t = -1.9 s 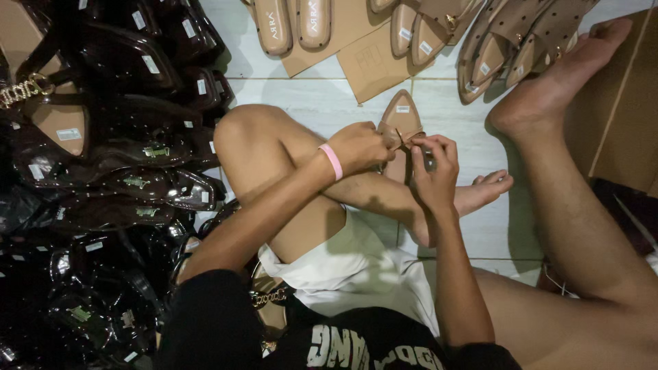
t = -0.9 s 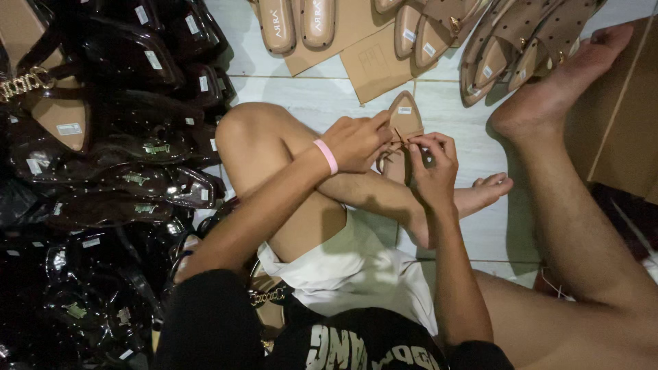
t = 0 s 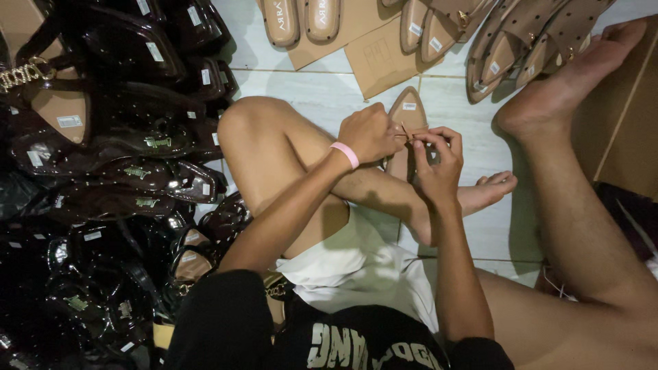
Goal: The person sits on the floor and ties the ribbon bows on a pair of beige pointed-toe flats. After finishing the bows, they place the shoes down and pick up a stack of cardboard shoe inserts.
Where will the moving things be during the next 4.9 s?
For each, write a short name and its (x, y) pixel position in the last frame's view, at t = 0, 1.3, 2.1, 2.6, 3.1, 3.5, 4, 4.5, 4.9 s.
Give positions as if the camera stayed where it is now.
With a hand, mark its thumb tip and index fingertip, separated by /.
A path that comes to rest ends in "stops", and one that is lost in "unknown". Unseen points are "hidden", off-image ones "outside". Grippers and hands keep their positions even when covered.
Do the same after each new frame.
left hand: (397, 139)/(380, 125) (394, 136)/(398, 134) (404, 136)/(398, 132) (401, 137)/(395, 132) (403, 127)/(398, 120) (399, 128)/(395, 123) stops
right hand: (418, 143)/(420, 137) (419, 137)/(420, 128) (439, 132)/(442, 124) (421, 144)/(424, 137) (428, 134)/(428, 126) (424, 134)/(423, 130) (428, 122)/(434, 114) (416, 149)/(421, 145) (418, 151)/(425, 147)

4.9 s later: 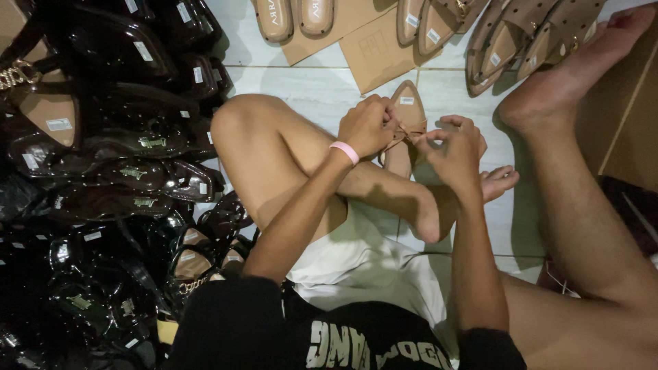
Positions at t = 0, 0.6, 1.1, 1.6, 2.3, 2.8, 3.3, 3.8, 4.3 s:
left hand: (395, 122)/(392, 118) (399, 122)/(389, 116) (402, 123)/(392, 120) (395, 119)/(389, 119) (396, 120)/(388, 117) (395, 135)/(389, 130) (390, 135)/(385, 125) (392, 140)/(390, 123) (391, 147)/(389, 130)
right hand: (419, 145)/(426, 140) (415, 144)/(423, 141) (417, 146)/(423, 140) (416, 144)/(424, 142) (428, 151)/(435, 144) (402, 137)/(404, 124) (418, 137)/(426, 122) (432, 125)/(432, 112) (422, 131)/(422, 120)

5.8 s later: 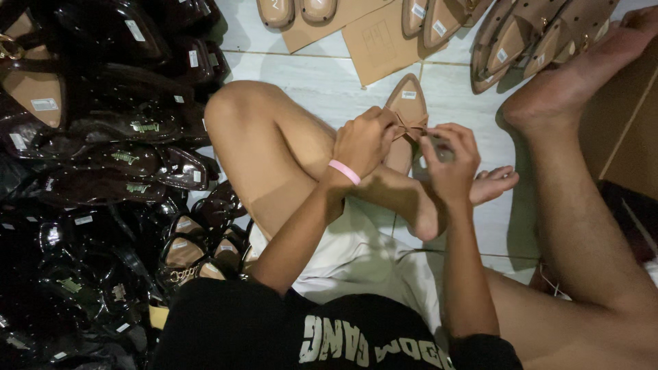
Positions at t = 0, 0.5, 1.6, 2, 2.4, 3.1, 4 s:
left hand: (394, 127)/(392, 124) (396, 128)/(386, 122) (390, 139)/(390, 131) (404, 116)/(396, 111) (398, 109)/(396, 107) (398, 113)/(387, 101) (388, 135)/(383, 131)
right hand: (425, 140)/(432, 129) (406, 132)/(410, 121) (419, 140)/(423, 131) (416, 137)/(424, 134) (417, 137)/(425, 133) (442, 129)/(447, 119) (421, 117)/(425, 114)

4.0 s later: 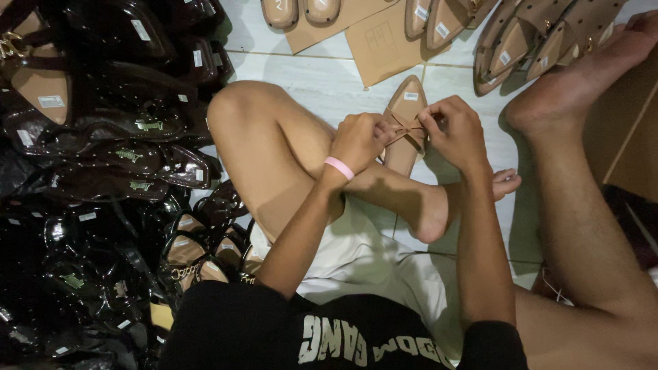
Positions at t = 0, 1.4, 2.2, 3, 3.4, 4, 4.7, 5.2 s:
left hand: (391, 134)/(387, 130) (385, 122)/(392, 114) (396, 125)/(398, 116) (382, 129)/(388, 109) (391, 144)/(393, 121) (395, 141)/(394, 117) (399, 118)/(407, 98) (402, 115)/(398, 92)
right hand: (425, 116)/(428, 113) (441, 129)/(441, 122) (432, 135)/(435, 126) (435, 135)/(436, 126) (428, 131)/(432, 127) (433, 129)/(438, 126) (441, 132)/(441, 122) (438, 135)/(445, 120)

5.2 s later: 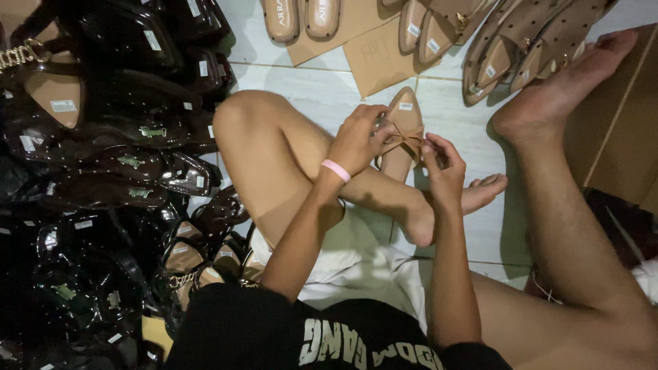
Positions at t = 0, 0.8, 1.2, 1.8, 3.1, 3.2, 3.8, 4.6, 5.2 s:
beige pointed-toe flat with ribbon bow: (401, 145) (413, 130) (416, 127) (403, 135) (404, 143) (403, 144) (404, 146) (403, 148) (405, 137)
left hand: (390, 130)/(385, 109) (401, 148)/(390, 113) (396, 148)/(385, 117) (399, 147)/(379, 114) (393, 123)/(389, 116) (393, 123)/(388, 121) (388, 122)/(383, 120) (404, 136)/(398, 123) (386, 111)/(379, 107)
right hand: (423, 149)/(429, 135) (434, 152)/(449, 131) (428, 151)/(447, 131) (424, 143)/(429, 124) (417, 141)/(425, 130) (414, 139)/(422, 129) (417, 141)/(421, 134) (419, 169)/(433, 153) (424, 161)/(437, 146)

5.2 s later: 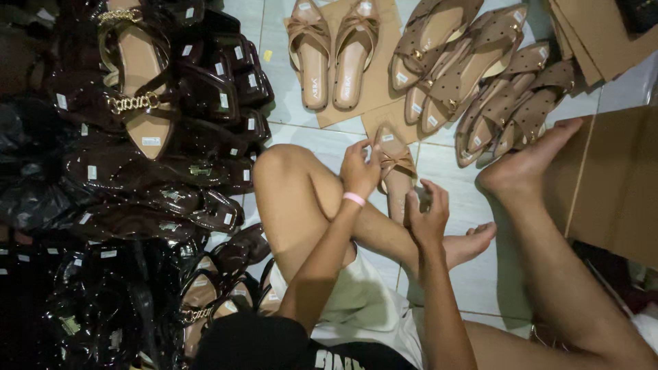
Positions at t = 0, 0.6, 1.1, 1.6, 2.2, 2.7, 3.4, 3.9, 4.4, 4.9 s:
beige pointed-toe flat with ribbon bow: (396, 173) (394, 168) (396, 168) (393, 169) (391, 166) (389, 169) (379, 171) (380, 170) (378, 167) (379, 164)
left hand: (382, 149)/(375, 146) (383, 147)/(378, 147) (379, 151)/(375, 149) (385, 167)/(386, 152) (383, 169)/(392, 151) (388, 166)/(393, 155) (366, 151)/(362, 152) (362, 151)/(360, 152) (376, 163)/(371, 150) (377, 162)/(380, 155)
right hand: (411, 194)/(422, 182) (399, 160)/(406, 157) (406, 162)/(409, 159) (385, 195)/(413, 177) (380, 194)/(414, 169) (382, 194)/(414, 170) (384, 166)/(391, 161) (388, 169)/(393, 163) (397, 166)/(408, 154) (397, 159)/(399, 153)

